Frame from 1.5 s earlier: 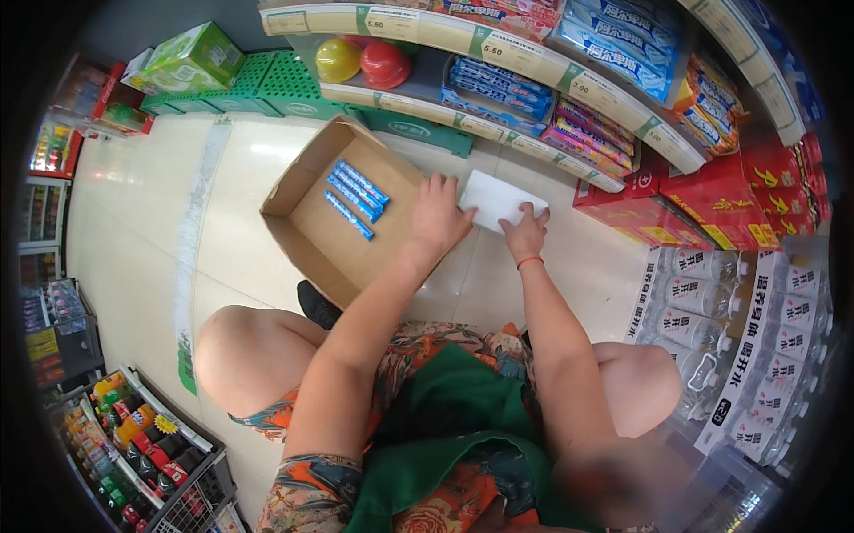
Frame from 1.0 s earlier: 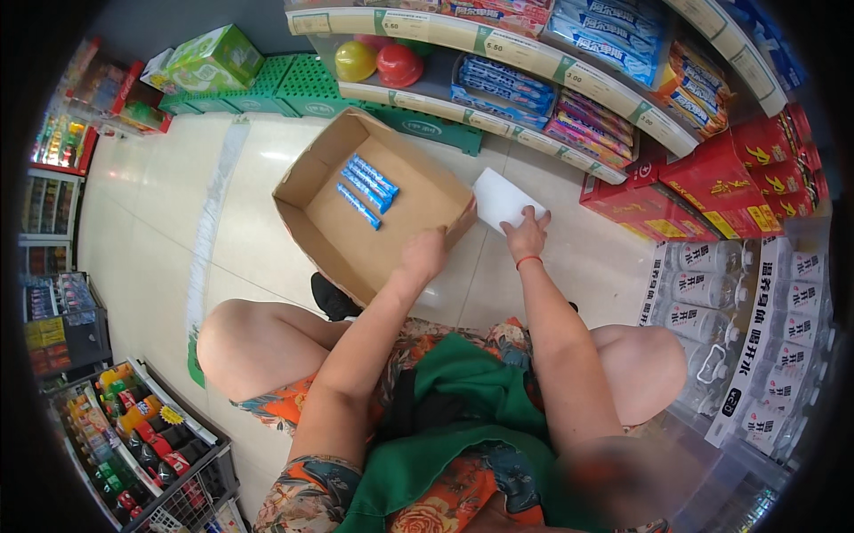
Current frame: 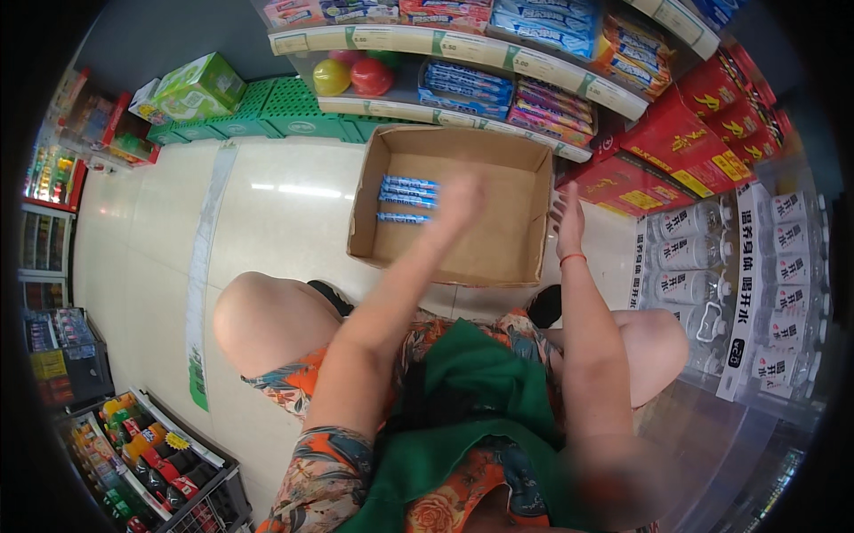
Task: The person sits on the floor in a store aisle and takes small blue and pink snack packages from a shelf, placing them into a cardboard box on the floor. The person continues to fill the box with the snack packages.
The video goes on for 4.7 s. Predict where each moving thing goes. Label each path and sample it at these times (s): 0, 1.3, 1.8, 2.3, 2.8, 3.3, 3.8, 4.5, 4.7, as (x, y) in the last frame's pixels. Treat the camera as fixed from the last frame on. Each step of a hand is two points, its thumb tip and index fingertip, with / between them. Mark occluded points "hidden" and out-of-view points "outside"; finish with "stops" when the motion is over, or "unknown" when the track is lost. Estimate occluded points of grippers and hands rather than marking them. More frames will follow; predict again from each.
blue candy stick: hidden hidden hidden hidden (464, 88) (461, 112) (438, 211) stops
left hand: (476, 183)/(477, 160) (464, 172)/(465, 141) (448, 114)/(458, 95) (440, 97)/(451, 78) (434, 89)/(445, 62) (432, 120)/(443, 108) (416, 220)/(424, 218) (417, 206)/(420, 199) (427, 193)/(430, 189)
right hand: (566, 189)/(555, 195) (504, 175)/(510, 153) (486, 118)/(484, 110) (490, 97)/(490, 80) (491, 94)/(491, 85) (490, 128)/(489, 115) (462, 230)/(460, 220) (461, 217)/(462, 207) (462, 210)/(468, 197)

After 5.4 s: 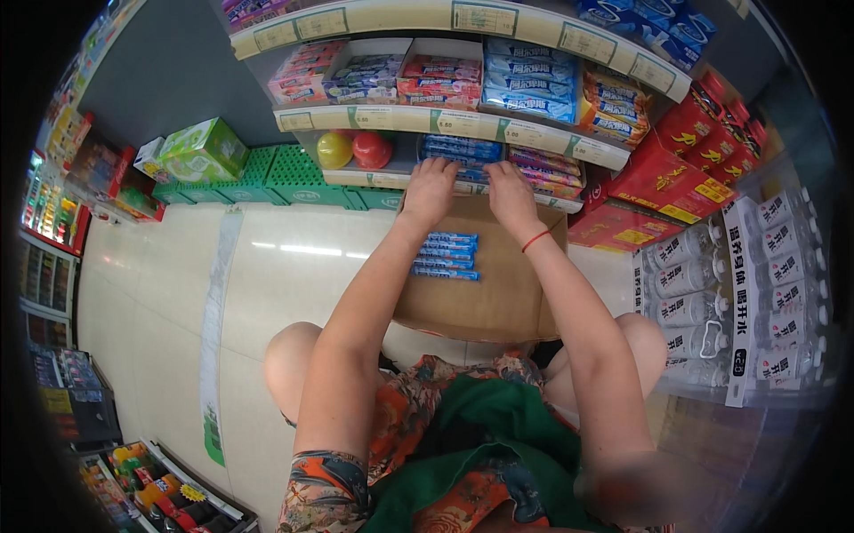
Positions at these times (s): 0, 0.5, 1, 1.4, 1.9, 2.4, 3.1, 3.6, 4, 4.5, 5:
blue candy stick: hidden hidden hidden (465, 153) (463, 190) (454, 281) (444, 275) stops
left hand: (450, 182)/(460, 164) (443, 167)/(452, 156) (442, 164)/(449, 143) (440, 160)/(450, 141) (445, 199)/(449, 185) (434, 281)/(438, 274) (423, 272)/(425, 266) (460, 225)/(461, 221) (458, 178)/(463, 167) (450, 150)/(455, 130) (449, 152)/(454, 132)
right hand: (494, 181)/(488, 172) (485, 167)/(485, 165) (480, 173)/(486, 170) (475, 166)/(482, 152) (485, 195)/(487, 185) (470, 286)/(469, 274) (459, 280)/(460, 268) (474, 230)/(474, 222) (489, 180)/(486, 168) (484, 163)/(482, 143) (481, 166)/(480, 148)

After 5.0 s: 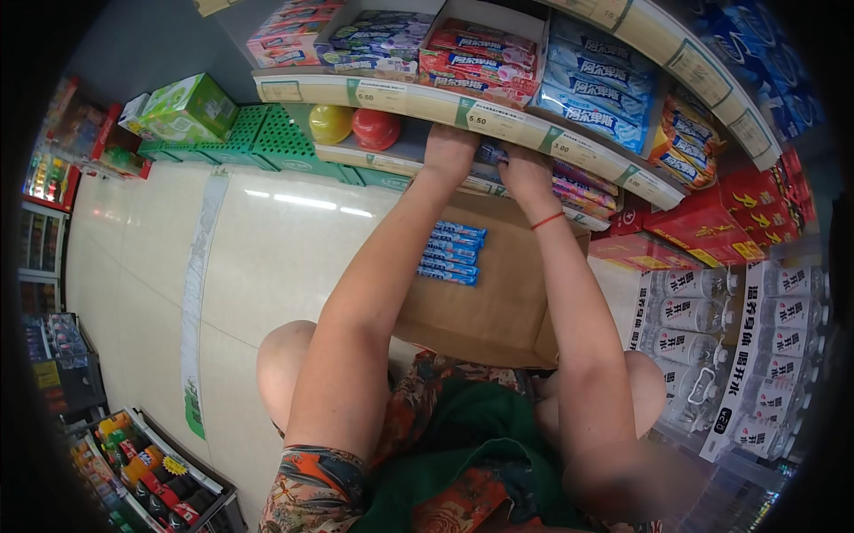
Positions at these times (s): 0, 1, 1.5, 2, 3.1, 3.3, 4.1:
blue candy stick: (491, 152) (458, 248) (439, 294) (439, 285) (446, 289) stops
left hand: (470, 137)/(478, 114) (430, 232)/(440, 221) (413, 274)/(416, 270) (416, 271)/(419, 267) (482, 165)/(481, 137) (481, 165)/(474, 149) (457, 156)/(472, 138)
right hand: (504, 159)/(506, 137) (478, 245)/(477, 233) (461, 296)/(457, 281) (458, 286)/(459, 275) (496, 163)/(508, 150) (495, 162)/(507, 164) (500, 169)/(514, 151)

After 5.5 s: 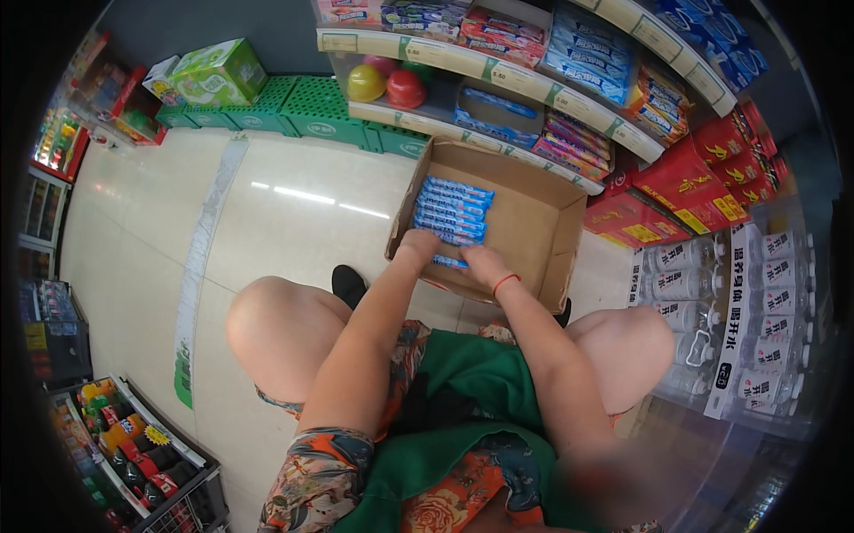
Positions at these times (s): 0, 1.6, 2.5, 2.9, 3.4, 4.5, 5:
blue candy stick: (448, 263) (456, 230) stops
blue candy stick: (499, 103) (499, 103) hidden hidden (500, 123) (490, 148) (462, 226)
left hand: (425, 251)/(428, 251) (479, 157)/(480, 153) (482, 121)/(491, 98) (484, 123)/(485, 97) (482, 125)/(481, 100) (461, 148)/(470, 136) (431, 225)/(436, 224)
right hand: (460, 269)/(465, 258) (501, 159)/(503, 150) (510, 130)/(515, 110) (508, 131)/(515, 108) (508, 135)/(512, 126) (511, 163)/(515, 151) (474, 244)/(478, 234)

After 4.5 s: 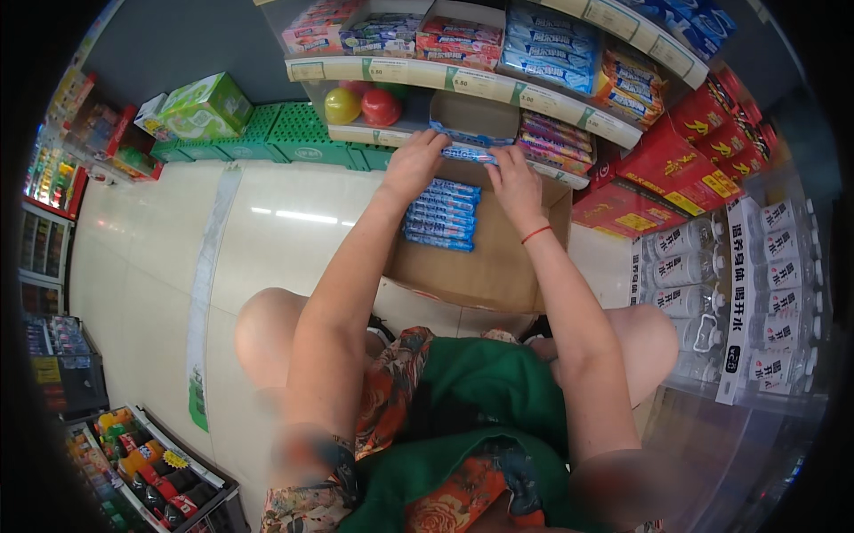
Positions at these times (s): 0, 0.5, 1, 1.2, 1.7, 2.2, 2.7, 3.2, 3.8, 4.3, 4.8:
blue candy stick: (466, 155) (452, 236) (448, 258) (447, 252) (448, 250) (463, 246) stops
pink candy stick: hidden hidden hidden hidden hidden hidden hidden (555, 136) (555, 145) (520, 199) (506, 225)
left hand: (441, 158)/(448, 145) (424, 236)/(428, 234) (418, 253)/(421, 251) (415, 250)/(418, 243) (425, 247)/(428, 240) (479, 231)/(479, 220) (520, 176)/(526, 163) (523, 149)/(528, 136) (528, 144)/(532, 131) (497, 197)/(502, 186) (484, 223)/(489, 215)
right hand: (491, 167)/(494, 154) (467, 250)/(469, 240) (468, 268)/(468, 256) (468, 264)/(476, 250) (459, 259)/(470, 245) (492, 226)/(497, 218) (576, 184)/(578, 171) (574, 163)/(573, 147) (572, 161)/(578, 147) (548, 209)/(549, 204) (534, 230)/(532, 225)

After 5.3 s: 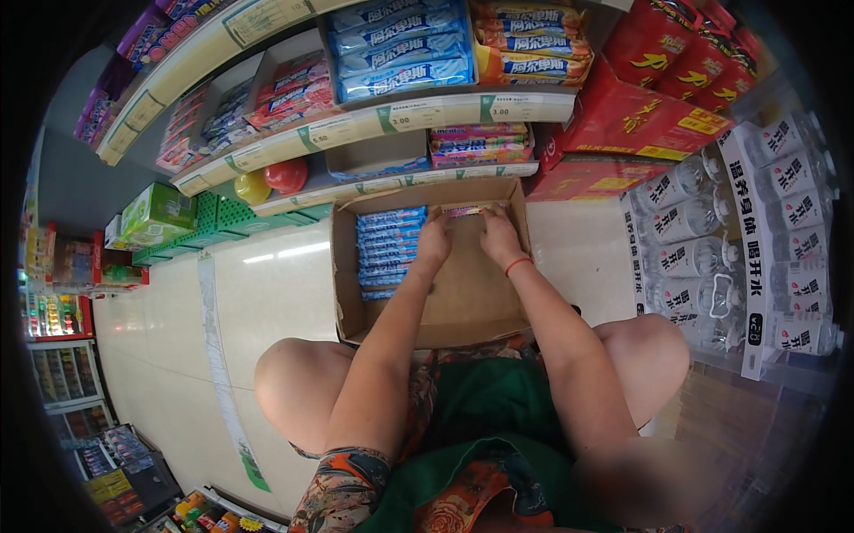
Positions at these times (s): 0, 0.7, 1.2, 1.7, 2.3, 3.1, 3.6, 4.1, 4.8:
pink candy stick: hidden hidden hidden (473, 137) (463, 167) (459, 243) (464, 219) (475, 230) (475, 230)
left hand: (447, 232)/(448, 212) (467, 196)/(475, 178) (445, 157)/(455, 129) (443, 141)/(441, 119) (437, 176)/(434, 161) (442, 247)/(443, 235) (451, 235)/(451, 214) (458, 190)/(470, 171) (454, 149)/(451, 120)
right hand: (483, 233)/(485, 210) (493, 185)/(488, 171) (510, 149)/(503, 126) (507, 145)/(501, 124) (502, 172)/(498, 157) (489, 235)/(486, 234) (483, 231)/(483, 213) (490, 177)/(485, 163) (485, 143)/(488, 114)

